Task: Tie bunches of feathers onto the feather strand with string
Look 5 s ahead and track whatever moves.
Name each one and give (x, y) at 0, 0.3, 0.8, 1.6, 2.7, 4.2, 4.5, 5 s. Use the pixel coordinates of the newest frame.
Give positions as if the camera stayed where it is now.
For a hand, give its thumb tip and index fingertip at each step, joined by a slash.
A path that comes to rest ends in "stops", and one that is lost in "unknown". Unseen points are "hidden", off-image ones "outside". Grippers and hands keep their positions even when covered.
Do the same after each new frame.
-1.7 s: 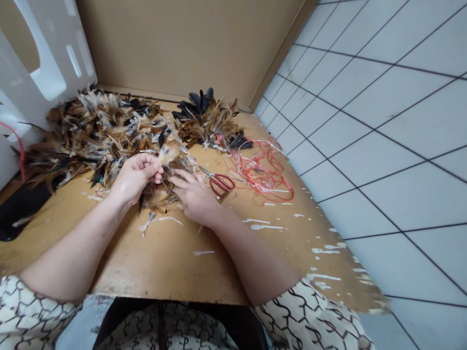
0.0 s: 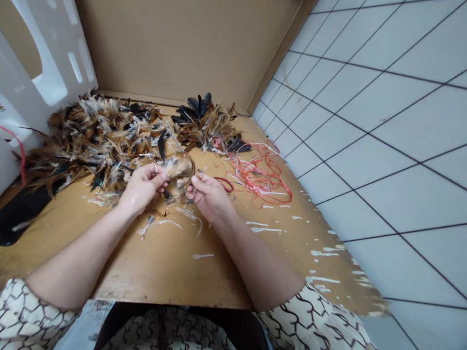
small bunch of brown feathers: (179, 168) (181, 172) (183, 175) (182, 176) (189, 174) stops
left hand: (176, 173)/(167, 176) (177, 179)/(171, 181) (178, 185)/(175, 186) (182, 182)/(174, 184) (183, 188)/(177, 187) (186, 189)/(179, 193) stops
right hand: (186, 176)/(193, 179) (182, 180)/(190, 182) (182, 182)/(189, 182) (190, 178)/(196, 174) (179, 187)/(185, 190) (178, 185)/(184, 188) stops

